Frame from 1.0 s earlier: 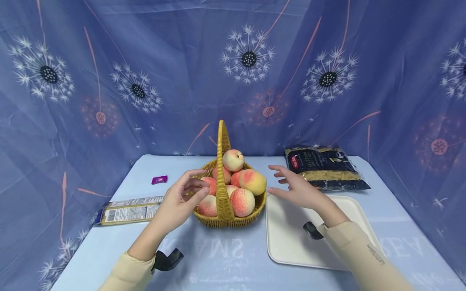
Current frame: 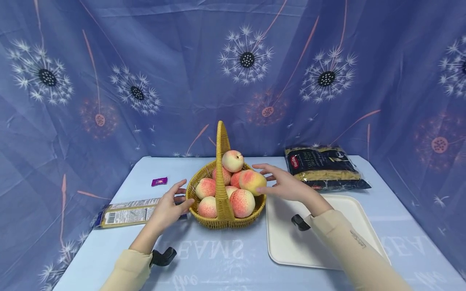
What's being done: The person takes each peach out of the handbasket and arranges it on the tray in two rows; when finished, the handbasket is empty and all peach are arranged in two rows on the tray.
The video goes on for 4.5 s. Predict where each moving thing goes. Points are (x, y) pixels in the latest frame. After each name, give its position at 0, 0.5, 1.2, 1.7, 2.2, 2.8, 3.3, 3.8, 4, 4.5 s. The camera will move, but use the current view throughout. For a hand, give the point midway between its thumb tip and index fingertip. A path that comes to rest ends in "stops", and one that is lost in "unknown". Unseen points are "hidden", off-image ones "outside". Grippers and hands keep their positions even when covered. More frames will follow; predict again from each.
yellow peach with red blush: (253, 183) (252, 183) (253, 182) (256, 176) (259, 171) (273, 168) (285, 184) (286, 199) stops
right hand: (255, 178) (250, 179) (249, 181) (252, 174) (257, 168) (271, 166) (286, 181) (287, 196) stops

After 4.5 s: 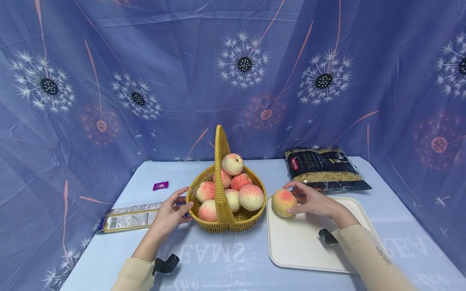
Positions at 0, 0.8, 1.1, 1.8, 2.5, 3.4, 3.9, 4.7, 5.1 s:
cream peach with pink speckles: (251, 197) (251, 197) (251, 197) (251, 197) (251, 197) (245, 198) (246, 196) (280, 186) (305, 191)
right hand: (287, 202) (287, 200) (287, 199) (286, 190) (255, 188) (247, 200) (247, 197) (281, 184) (305, 189)

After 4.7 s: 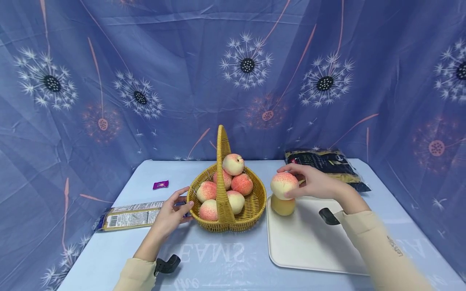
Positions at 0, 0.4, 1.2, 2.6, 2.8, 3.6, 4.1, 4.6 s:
cream peach with pink speckles: (284, 186) (307, 191) (310, 203) (309, 201) stops
right hand: (282, 185) (306, 190) (308, 202) (305, 199) (306, 198) (292, 174) (261, 161) (239, 158)

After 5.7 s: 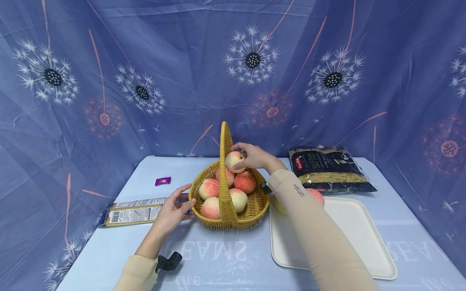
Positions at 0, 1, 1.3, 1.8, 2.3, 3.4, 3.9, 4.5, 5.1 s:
cream-pink peach with dark stem: (235, 162) (237, 162) (242, 161) (259, 161) (292, 163) (338, 196) (340, 205) (339, 206) (337, 203)
right hand: (231, 159) (232, 161) (237, 160) (255, 160) (289, 163) (337, 194) (336, 203) stops

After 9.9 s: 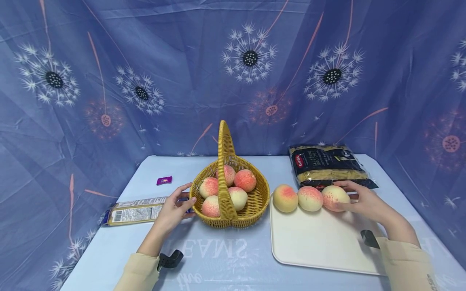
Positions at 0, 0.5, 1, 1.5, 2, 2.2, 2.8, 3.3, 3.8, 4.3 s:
pale cream peach: (237, 198) (237, 198) (237, 198) (237, 198) (237, 198) (237, 198) (235, 198) (235, 198) (236, 191) (254, 177)
right hand: (335, 196) (336, 188) (305, 169) (259, 177) (236, 195) (233, 199) (233, 204) (231, 203) (233, 194) (249, 178)

